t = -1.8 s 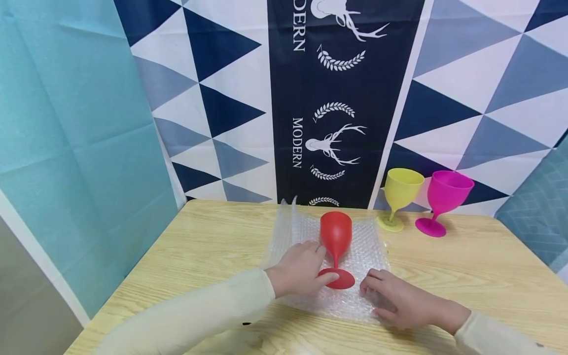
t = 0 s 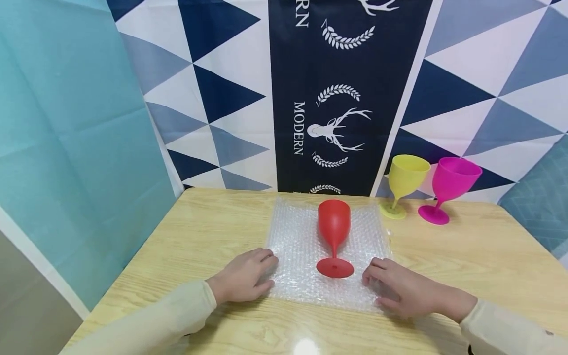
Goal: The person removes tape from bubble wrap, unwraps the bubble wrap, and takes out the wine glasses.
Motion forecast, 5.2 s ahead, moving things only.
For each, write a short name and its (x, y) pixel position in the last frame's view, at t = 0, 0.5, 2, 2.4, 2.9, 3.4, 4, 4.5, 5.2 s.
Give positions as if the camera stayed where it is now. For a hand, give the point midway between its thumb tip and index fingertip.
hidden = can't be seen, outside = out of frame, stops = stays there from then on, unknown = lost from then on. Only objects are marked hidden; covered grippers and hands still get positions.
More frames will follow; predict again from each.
red plastic wine glass: (335, 231) (335, 231) (335, 231) (335, 231) (311, 233) (312, 231) (315, 228) (313, 227) (327, 222)
right hand: (378, 295) (382, 291) (343, 209) (335, 205) (327, 208) (327, 208) (331, 206) (331, 201) (344, 192)

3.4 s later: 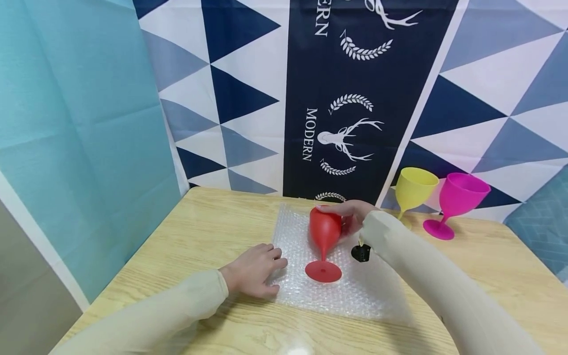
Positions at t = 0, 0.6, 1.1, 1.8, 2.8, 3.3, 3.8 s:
red plastic wine glass: (325, 238) (329, 235) (330, 234) (349, 230) (395, 214) (425, 205) (441, 211)
right hand: (334, 215) (338, 213) (339, 208) (354, 200) (406, 185) (439, 179) (453, 188)

